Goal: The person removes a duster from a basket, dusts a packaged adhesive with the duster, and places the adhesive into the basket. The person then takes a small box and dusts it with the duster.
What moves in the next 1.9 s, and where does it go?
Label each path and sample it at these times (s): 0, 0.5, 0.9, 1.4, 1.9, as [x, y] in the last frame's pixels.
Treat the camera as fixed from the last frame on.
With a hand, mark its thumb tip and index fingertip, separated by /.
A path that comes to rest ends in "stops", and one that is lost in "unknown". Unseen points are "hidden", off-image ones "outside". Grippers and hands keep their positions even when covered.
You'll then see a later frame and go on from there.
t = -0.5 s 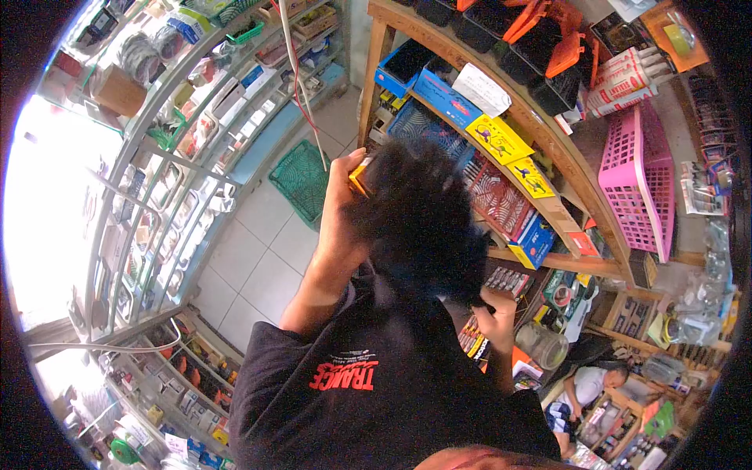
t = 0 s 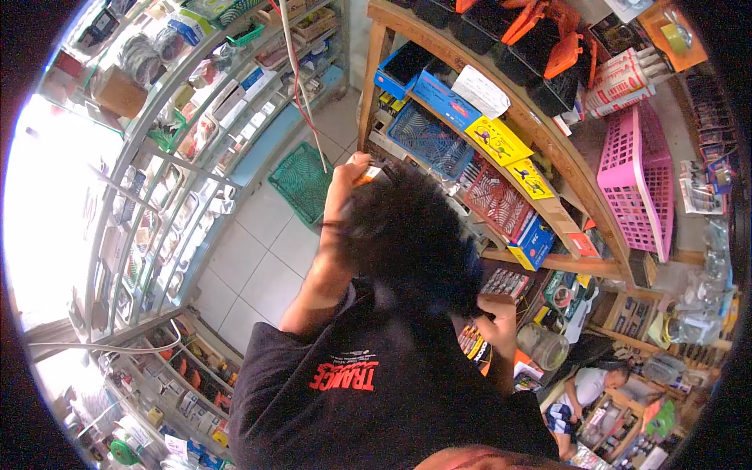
black feather duster: [409, 239] [417, 230] [492, 194] [465, 189] [468, 144]
small yellow box: [368, 176] [374, 184] [378, 190] [382, 198] [398, 203]
left hand: [360, 173]/[375, 163] [378, 179]/[382, 168] [365, 162]/[375, 178] [363, 170]/[390, 182] [390, 176]/[402, 195]
right hand: [480, 310]/[477, 303] [482, 313]/[477, 295] [488, 296]/[495, 294] [470, 297]/[469, 296] [463, 274]/[461, 276]

